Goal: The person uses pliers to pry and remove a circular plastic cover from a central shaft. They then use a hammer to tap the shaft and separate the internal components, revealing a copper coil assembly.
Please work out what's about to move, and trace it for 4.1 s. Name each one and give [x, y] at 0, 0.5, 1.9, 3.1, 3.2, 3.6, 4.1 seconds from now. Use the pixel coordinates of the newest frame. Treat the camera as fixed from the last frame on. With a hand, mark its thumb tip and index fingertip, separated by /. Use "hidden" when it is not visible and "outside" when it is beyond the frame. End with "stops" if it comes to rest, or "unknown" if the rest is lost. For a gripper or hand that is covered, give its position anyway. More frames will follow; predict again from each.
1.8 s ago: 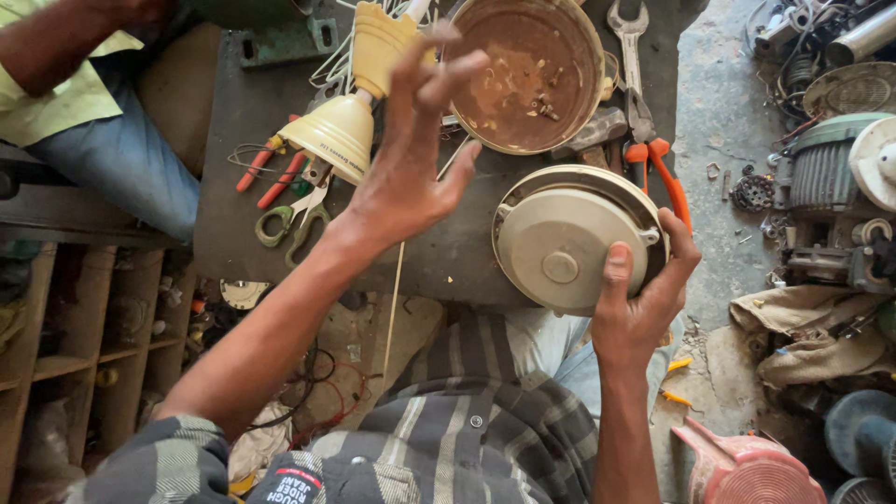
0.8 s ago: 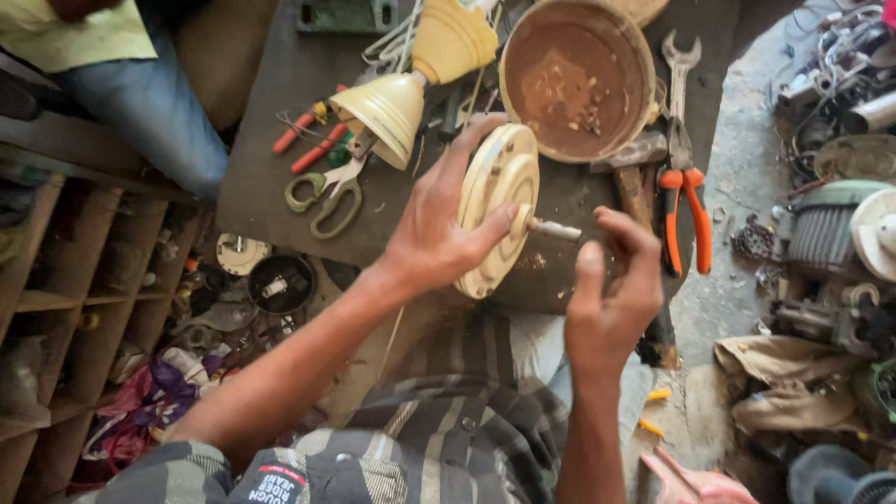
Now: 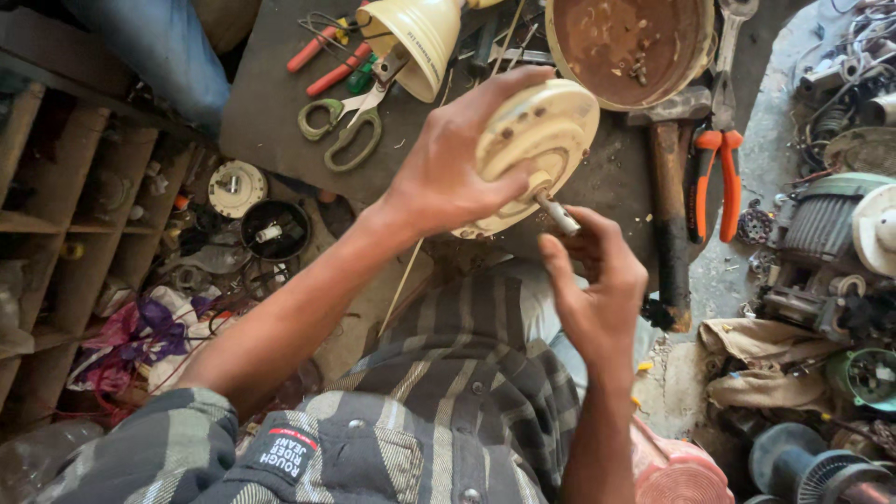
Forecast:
cream round motor cover: [532, 154] [570, 166] [536, 148] [525, 140] [533, 134] [537, 136] [512, 124]
copper coil assembly with shaft and housing: [539, 193] hidden [545, 179] [534, 173] [539, 168] [541, 172] [521, 151]
wooden-handled hammer: [669, 189] [669, 189] [643, 262] [580, 284] [555, 256] [616, 279] [660, 223]
left hand: [528, 169]/[542, 71] [565, 193]/[609, 112] [556, 144]/[597, 66] [535, 129]/[568, 47] [546, 133]/[582, 49] [547, 127]/[587, 47] [514, 106]/[518, 29]
right hand: [547, 240]/[571, 215] [558, 236]/[566, 243] [593, 265]/[612, 272] [537, 291]/[541, 271] [527, 274]/[555, 269] [580, 286]/[611, 280] [636, 205]/[670, 190]

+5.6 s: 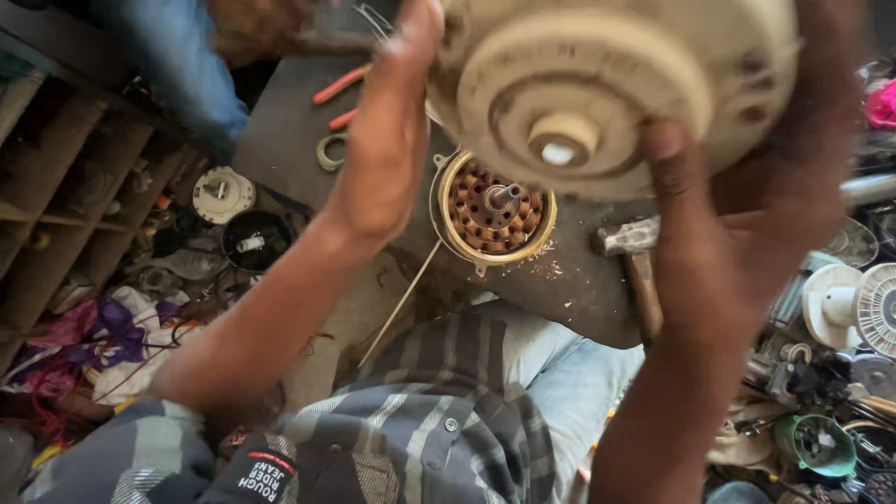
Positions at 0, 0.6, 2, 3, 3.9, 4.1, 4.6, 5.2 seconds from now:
cream round motor cover: [602, 91] [683, 182] [643, 263] [648, 294] [649, 136] [645, 119] [635, 138] [634, 143]
yellow ring: [496, 206] [496, 206] [548, 200] [661, 287] [655, 127] [651, 111] [642, 139] [640, 144]
left hand: [415, 46]/outside [467, 131]/[502, 73] [538, 299]/[540, 115] [639, 328]/[675, 231] [472, 181]/[483, 151] [497, 221]/[511, 171] [479, 192]/[507, 176] [431, 186]/[423, 177]
right hand: [669, 117]/[775, 30] [677, 260]/[673, 271] [647, 326]/[632, 330] [650, 352]/[646, 361] [647, 200]/[650, 186] [639, 192]/[646, 177] [619, 223]/[653, 199] [525, 223]/[545, 190]

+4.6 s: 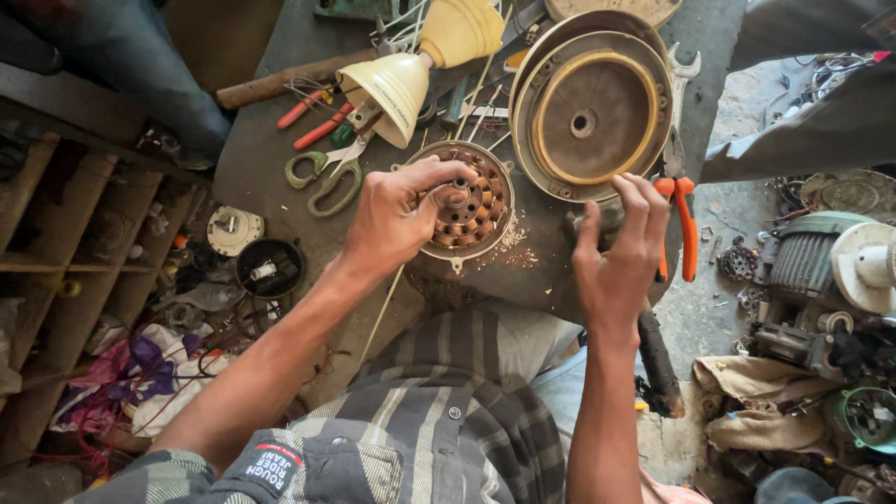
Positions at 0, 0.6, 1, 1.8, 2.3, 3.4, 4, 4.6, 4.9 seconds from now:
copper coil assembly with shaft and housing: [458, 200] [458, 199] [456, 199] outside outside outside outside outside outside
left hand: [445, 190]/[467, 171] [401, 191]/[396, 184] [413, 179]/[406, 170] outside outside outside outside outside [686, 500]/outside
right hand: [591, 204]/[618, 176] [491, 215]/[505, 179] [474, 182]/[475, 165] outside outside outside outside outside outside

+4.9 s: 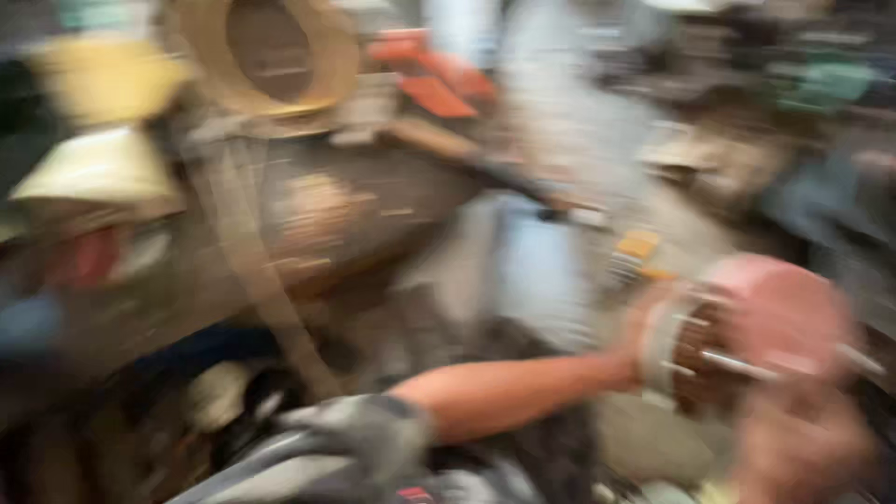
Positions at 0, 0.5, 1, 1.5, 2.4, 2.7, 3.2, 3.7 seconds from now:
copper coil assembly with shaft and housing: [686, 350] [473, 185] [196, 204] [168, 190] stops
fan downrod with two cream cones: [101, 126] [101, 126] [101, 126] [101, 126] [101, 126] [101, 126] [123, 103] [102, 102]
left hand: [695, 267]/[746, 295] [385, 241]/[420, 206] [275, 306]/[238, 270] [302, 250]/[240, 206] [273, 259]/[245, 218] [279, 251]/[225, 210] [280, 237]/[220, 200] [287, 234]/[233, 201]
right hand: [788, 348]/[785, 374] [547, 170]/[573, 173] [265, 179]/[254, 162] [370, 144]/[365, 139] [479, 251]/[477, 244] [481, 191]/[477, 186] [186, 114]/[173, 120] [159, 124]/[147, 132]

